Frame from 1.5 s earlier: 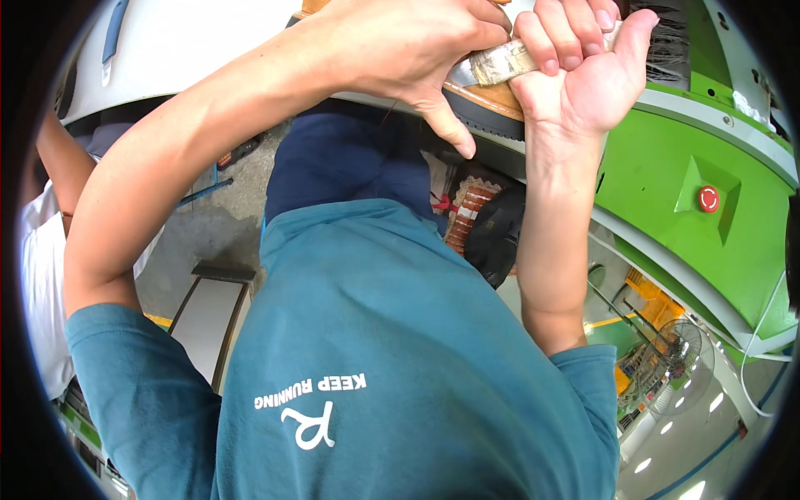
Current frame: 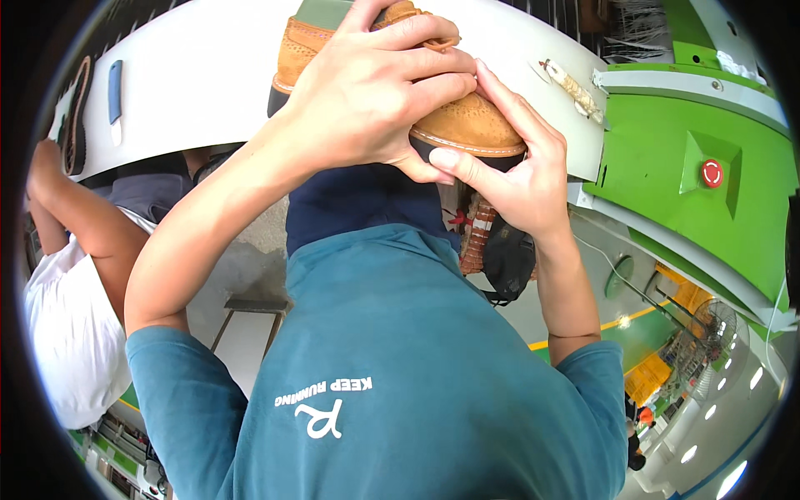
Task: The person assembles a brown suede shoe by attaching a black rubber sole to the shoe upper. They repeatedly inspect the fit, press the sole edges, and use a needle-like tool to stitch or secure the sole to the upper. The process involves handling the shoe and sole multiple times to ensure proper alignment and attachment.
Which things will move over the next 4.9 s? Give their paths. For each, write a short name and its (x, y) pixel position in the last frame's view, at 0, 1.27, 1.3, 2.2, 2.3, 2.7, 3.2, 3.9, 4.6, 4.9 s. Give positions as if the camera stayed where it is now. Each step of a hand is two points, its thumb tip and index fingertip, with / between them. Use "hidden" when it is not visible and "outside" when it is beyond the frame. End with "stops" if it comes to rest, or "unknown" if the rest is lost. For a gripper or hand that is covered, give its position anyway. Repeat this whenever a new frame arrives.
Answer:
brown suede shoe with black sole: (419, 94) (401, 59) (403, 59) (405, 36) (396, 11) (445, 36) (472, 67) (421, 152) (441, 195) (460, 168)
tape-wrapped needle tool with red cord: (571, 89) (571, 89) (571, 89) (571, 89) (571, 89) (571, 89) (567, 85) (652, 105) (623, 152) (668, 235)
left hand: (450, 160)/(474, 71) (362, 115)/(323, 11) (367, 120)/(331, 22) (419, 143)/outside (431, 141)/outside (456, 153)/outside (467, 196)/(535, 10) (453, 262)/(489, 108) (469, 289)/(511, 178) (486, 284)/(512, 196)
right hand: (437, 159)/(475, 68) (434, 128)/(485, 67) (437, 129)/(487, 67) outside outside outside (559, 86)/(570, 76) (707, 73)/(696, 137) (683, 90)/(657, 154) (743, 206)/(706, 268)

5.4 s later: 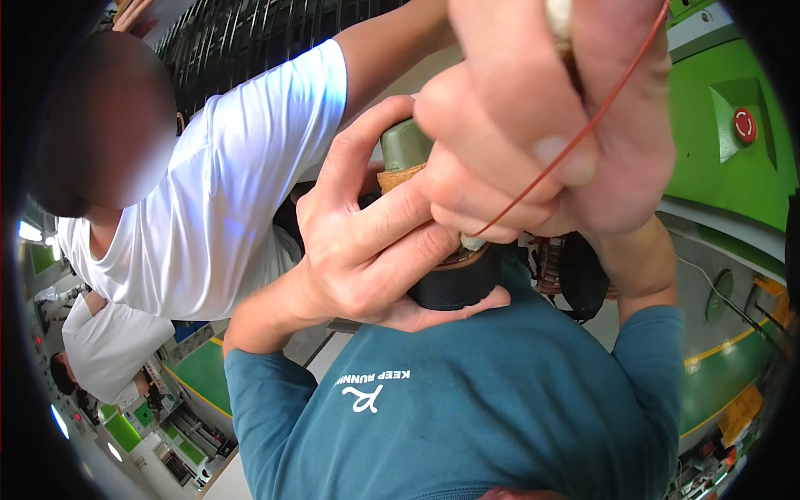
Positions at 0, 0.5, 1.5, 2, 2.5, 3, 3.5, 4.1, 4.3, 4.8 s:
brown suede shoe with black sole: (431, 219) (506, 142) (458, 120) (475, 180) (465, 95) (567, 97) (555, 121) (629, 85) (629, 118) (588, 128)
tape-wrapped needle tool with red cord: (519, 125) (625, 85) (539, 30) (580, 55) (595, 66) (606, 72) (617, 79) stops
left hand: (479, 271)/(467, 195) (537, 216)/(529, 168) (516, 195)/(482, 103) (483, 198)/(464, 135) (488, 176)/(469, 95) (595, 200)/(594, 16) (590, 213)/(598, 72) (661, 183)/outside (642, 186)/(617, 21) (560, 170)/(553, 42)
right hand: outside/(541, 129) (731, 57)/(654, 158) outside/(545, 70) outside/(501, 55) (570, 59)/(577, 48) (569, 212)/outside (550, 210)/(539, 2) (672, 128)/outside (685, 168)/(655, 24) (619, 194)/(649, 87)

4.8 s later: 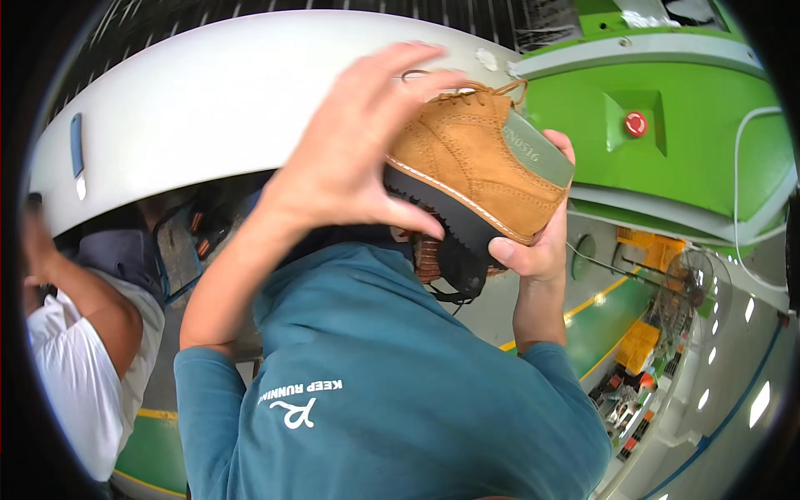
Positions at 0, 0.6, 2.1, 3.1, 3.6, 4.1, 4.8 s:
brown suede shoe with black sole: (469, 169) (402, 152) hidden hidden hidden hidden hidden
left hand: (429, 209)/(452, 75) (322, 195)/(305, 74) (305, 107)/(306, 105) (311, 111)/(308, 101) (359, 125)/(356, 104) (480, 149)/(490, 124) (263, 73)/(262, 49)
right hand: (499, 240)/(540, 124) (478, 236)/(517, 114) unknown

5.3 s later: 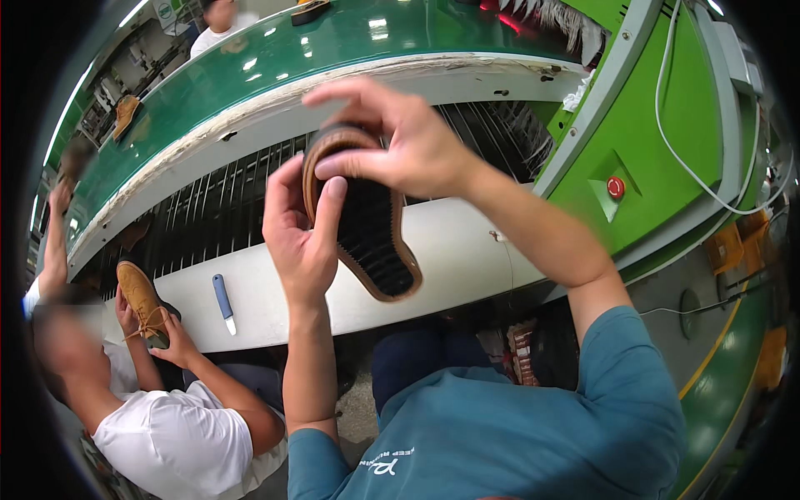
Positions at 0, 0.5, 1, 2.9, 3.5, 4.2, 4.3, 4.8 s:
black rubber sole with tan rim: (365, 219) (368, 253) (377, 268) (387, 257) stops
brown suede shoe upper on last: hidden hidden hidden (539, 106) (457, 162) (434, 232) (433, 230) (449, 248)
left hand: (329, 184)/(312, 157) (357, 259)/(340, 247) (363, 276)/(348, 266) (356, 205)/(358, 208) (350, 203)/(340, 201) (450, 206)/(438, 176) (450, 207)/(439, 176) (470, 258)/(452, 219)
right hand: (330, 162)/(322, 95) (380, 243)/(374, 216) (391, 266)/(390, 239) (527, 135)/(532, 125) (470, 139)/(456, 144) (453, 256)/(454, 197) (452, 255)/(458, 194) (469, 258)/(468, 226)

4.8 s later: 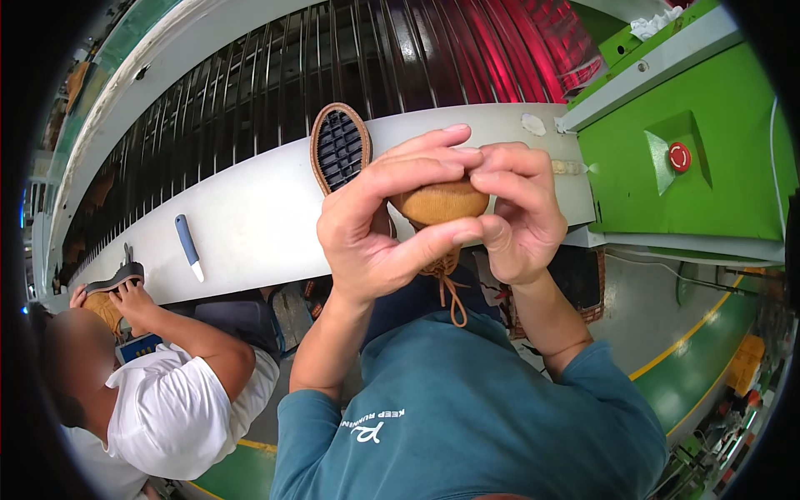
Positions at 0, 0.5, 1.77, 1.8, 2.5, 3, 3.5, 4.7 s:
black rubber sole with tan rim: (345, 162) (345, 162) (356, 177) (355, 176) (348, 139) (349, 143) (326, 162) (331, 222)
brown suede shoe upper on last: (440, 210) (461, 211) (448, 129) (449, 128) (449, 130) (433, 142) (390, 175) (382, 186)
left hand: (472, 229)/(449, 164) (488, 238)/(468, 171) (347, 106)/(332, 106) (344, 103)/(331, 101) (325, 64)/(314, 41) (328, 73)/(317, 46) (347, 116)/(323, 63) (316, 94)/(331, 58)
right hand: (469, 229)/(474, 175) (500, 220)/(490, 174) (437, 194)/(444, 154) (438, 194)/(445, 155) (432, 198)/(436, 157) (421, 219)/(471, 152) (398, 254)/(437, 176) (395, 256)/(440, 169)

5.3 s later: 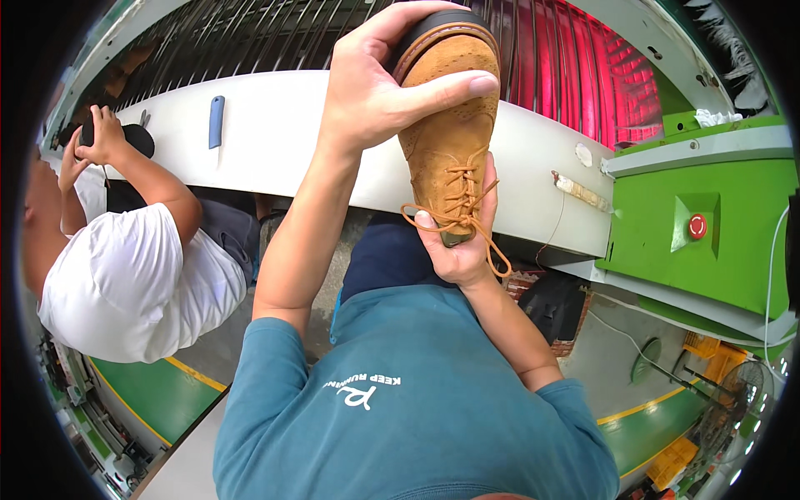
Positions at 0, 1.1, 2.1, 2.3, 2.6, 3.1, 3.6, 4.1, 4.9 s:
brown suede shoe upper on last: (448, 137) (448, 141) (446, 141) (444, 141) (444, 139) (445, 142) (442, 140) (432, 148) (434, 155)
left hand: (487, 82)/(463, 11) (467, 80)/(447, 16) (467, 76)/(447, 19) unknown
right hand: (423, 217)/(485, 155) (423, 224)/(486, 160) (422, 224)/(484, 160) (421, 224)/(482, 160) (421, 224)/(483, 159) (420, 226)/(484, 161) (418, 231)/(482, 162) (415, 238)/(477, 168) (419, 243)/(480, 173)

